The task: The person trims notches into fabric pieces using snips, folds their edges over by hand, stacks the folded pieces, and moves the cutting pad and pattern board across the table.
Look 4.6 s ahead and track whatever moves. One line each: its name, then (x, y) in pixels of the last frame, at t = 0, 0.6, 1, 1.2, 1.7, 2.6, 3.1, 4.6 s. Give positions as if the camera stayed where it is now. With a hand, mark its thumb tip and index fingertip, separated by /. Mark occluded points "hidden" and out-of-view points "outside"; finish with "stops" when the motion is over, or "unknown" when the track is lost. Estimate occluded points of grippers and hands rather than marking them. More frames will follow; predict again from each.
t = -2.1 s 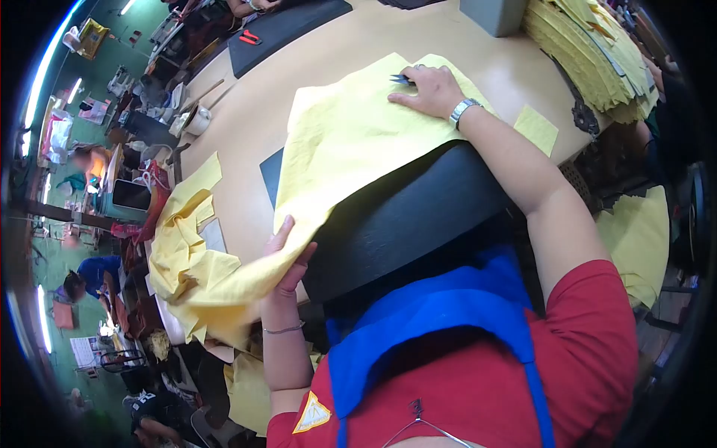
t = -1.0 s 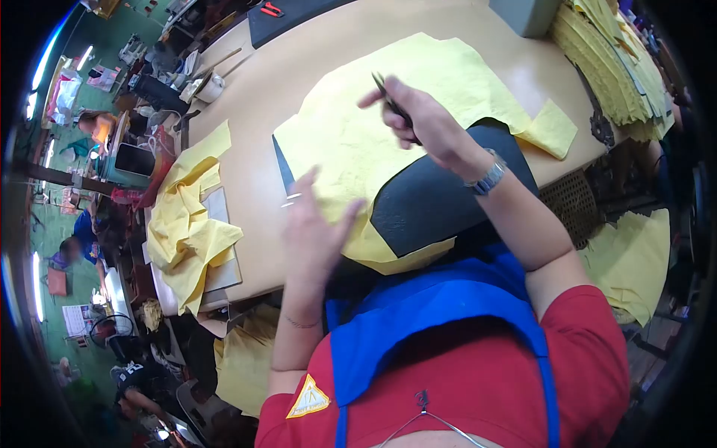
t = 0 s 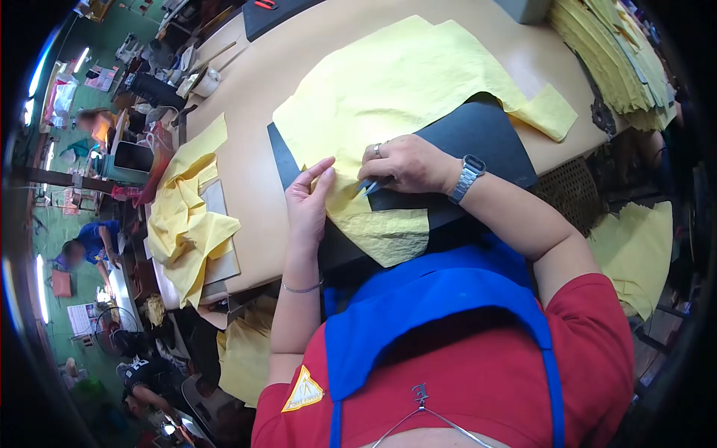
black thread snips: (371, 184) (378, 173) (383, 167) (385, 171) (379, 179) (374, 213) hidden (374, 184)
yellow fabric piece: (375, 90) (372, 92) (371, 91) (382, 86) (370, 94) (384, 98) (382, 101) (354, 114)
left hand: (331, 171)/(328, 158) (319, 169)/(298, 158) (292, 182)/(329, 189) (347, 164)/(349, 153) (320, 170)/(320, 161) (339, 182)/(326, 166) (331, 179)/(318, 167) (328, 185)/(319, 171)
right hand: (382, 181)/(368, 175) (377, 168)/(371, 166) (379, 161)/(370, 160) (381, 163)/(376, 163) (382, 170)/(370, 167) (373, 197)/(379, 194) (379, 209)/(380, 198) (367, 176)/(360, 200)

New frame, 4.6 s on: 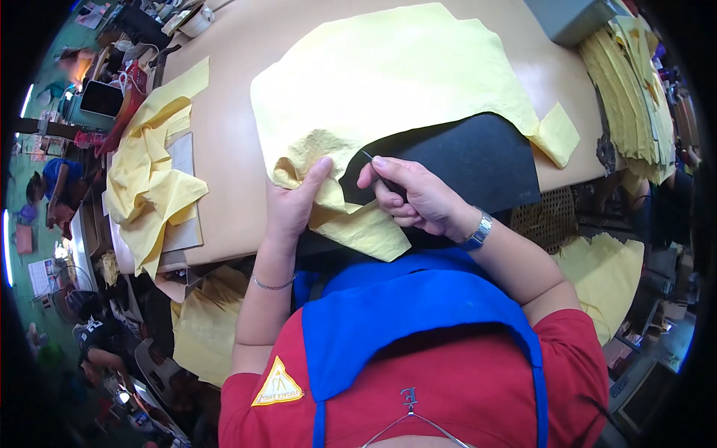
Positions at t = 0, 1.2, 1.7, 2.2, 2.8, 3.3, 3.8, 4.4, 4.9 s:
black thread snips: (381, 170) (369, 75) (439, 115) (427, 102) (429, 108) (423, 104) (558, 83) (567, 90) (567, 90)
yellow fabric piece: (375, 84) (319, 56) (305, 73) (300, 73) (297, 74) (301, 70) (305, 62) (331, 147) (371, 156)
left hand: (325, 161)/(316, 141) (334, 102)/(328, 73) (380, 99)/(376, 95) (378, 95)/(373, 94) (375, 94)/(371, 91) (376, 94)/(373, 89) (354, 126)/(346, 68) (345, 164)/(304, 107) (447, 139)/(431, 117)
right hand: (375, 159)/(361, 185) (365, 80)/(371, 67) (436, 95)/(415, 114) (425, 87)/(406, 100) (426, 90)/(407, 106) (421, 88)/(402, 103) (553, 78)/(560, 73) (503, 127)/(502, 102) (520, 65)/(511, 38)

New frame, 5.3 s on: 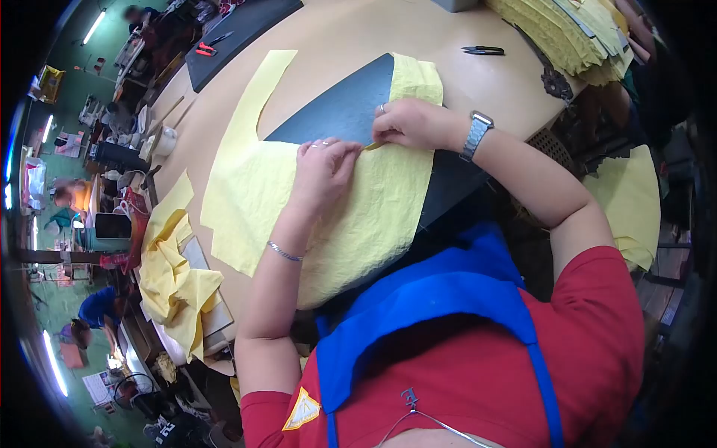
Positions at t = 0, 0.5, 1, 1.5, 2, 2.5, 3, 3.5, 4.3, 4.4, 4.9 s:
yellow fabric piece: (325, 213) (326, 213) (316, 213) (311, 214) (305, 216) (335, 187) (376, 191) (377, 203) (366, 221) (366, 222) (356, 234)
left hand: (357, 156)/(357, 152) (345, 165)/(354, 157) (313, 164)/(317, 157) (309, 158)/(315, 151) (283, 156)/(281, 150) (337, 209)/(324, 159) (345, 165)/(326, 143) (336, 175)/(335, 168) (329, 210)/(327, 201) (329, 210)/(328, 203) (319, 222)/(318, 219)
right hand: (385, 139)/(381, 139) (395, 154)/(381, 147) (379, 163)/(364, 152) (363, 160)/(331, 146) (401, 175)/(399, 164) (376, 48)/(359, 34) (362, 127)/(344, 122) (367, 179)/(342, 145) (367, 225)/(335, 178) (360, 198)/(340, 148) (350, 221)/(326, 196)

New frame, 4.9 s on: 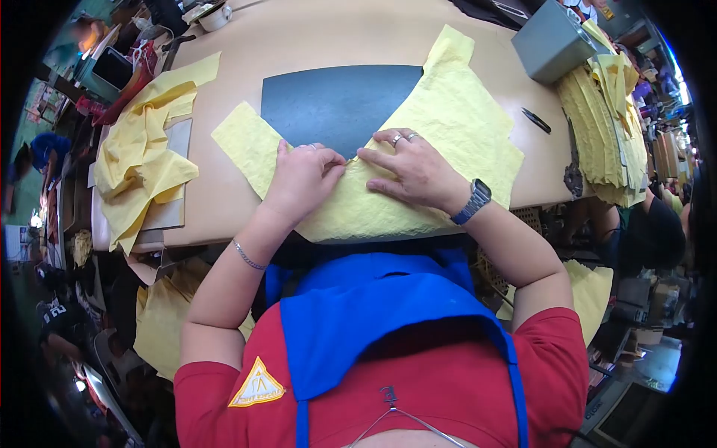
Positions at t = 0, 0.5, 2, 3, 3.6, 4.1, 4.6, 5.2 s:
yellow fabric piece: (387, 196) (381, 197) (146, 297) (163, 330) stops
yellow fabric piece: (137, 151) (137, 151) (137, 151) (140, 146) (147, 121) (336, 100) (293, 137) (339, 171)
left hand: (340, 169)/(338, 166) (316, 171)/(321, 169) (83, 358)/(82, 343) (153, 129)/(146, 128) (227, 56)/(224, 50) (380, 172)/(376, 146) (241, 134)/(312, 133) (295, 192)/(300, 169)
right hand: (371, 184)/(363, 149) (364, 204)/(351, 162) (365, 123)/(359, 98) (358, 136)/(355, 118) (362, 123)/(360, 109) (371, 149)/(373, 116) (316, 291)/(290, 260) (408, 142)/(423, 97)

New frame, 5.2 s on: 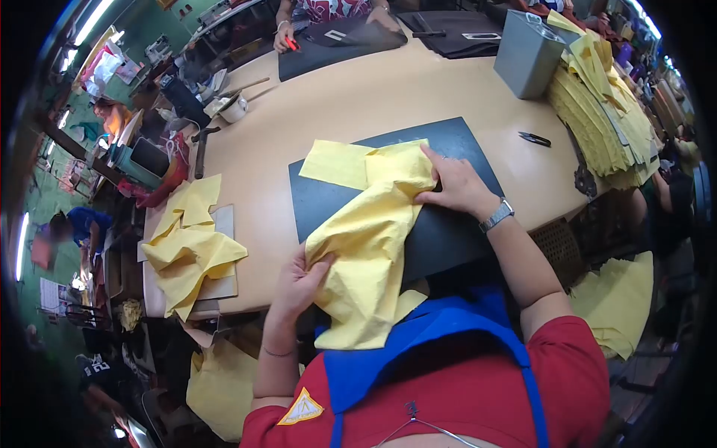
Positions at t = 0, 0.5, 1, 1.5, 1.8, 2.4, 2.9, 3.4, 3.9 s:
black thread snips: (536, 139) (536, 139) (503, 159) (452, 191) (410, 216) (371, 208) (373, 209) (371, 213) (386, 175)
yellow fabric piece: (370, 235) (402, 220) (373, 151) (354, 153) (354, 146) (350, 150) (352, 149) (356, 144) (353, 163)
left hand: (330, 258)/(332, 239) (227, 284)/(205, 235) (315, 207)/(272, 185) (324, 221)/(322, 218) (325, 222)/(322, 209) (323, 228)/(319, 213) (324, 227)/(318, 211) (326, 226)/(323, 212) (311, 260)/(307, 263)
right hand: (419, 198)/(424, 155) (562, 206)/(590, 178) (512, 128)/(518, 114) (540, 123)/(534, 120) (391, 195)/(380, 207) (360, 195)/(354, 217) (361, 196)/(355, 217) (360, 201)/(357, 220) (382, 186)/(386, 170)

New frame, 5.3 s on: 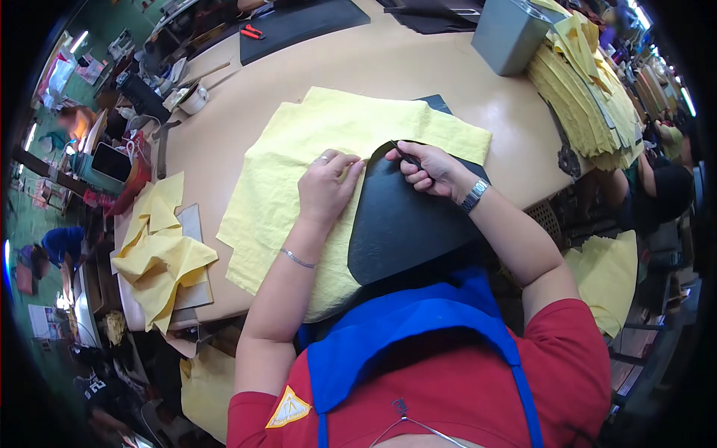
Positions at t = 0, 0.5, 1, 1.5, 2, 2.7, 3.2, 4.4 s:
black thread snips: (409, 159) (399, 157) (508, 124) (527, 128) stops
yellow fabric piece: (314, 157) (290, 169) (293, 177) (319, 182) (337, 210) (354, 212) (353, 215) (342, 214)
left hand: (361, 164)/(356, 164) (361, 164)/(356, 164) (335, 213)/(323, 157) (331, 203)/(301, 156) (406, 199)/(389, 172) (382, 165)/(385, 161) (377, 169)/(384, 165) (331, 155)/(326, 142)
right hand: (401, 144)/(390, 159) (395, 141)/(387, 157) (505, 120)/(510, 117) (438, 181)/(438, 152) (488, 94)/(479, 87) (419, 162)/(413, 158) (418, 172)/(407, 164) (431, 184)/(433, 174)

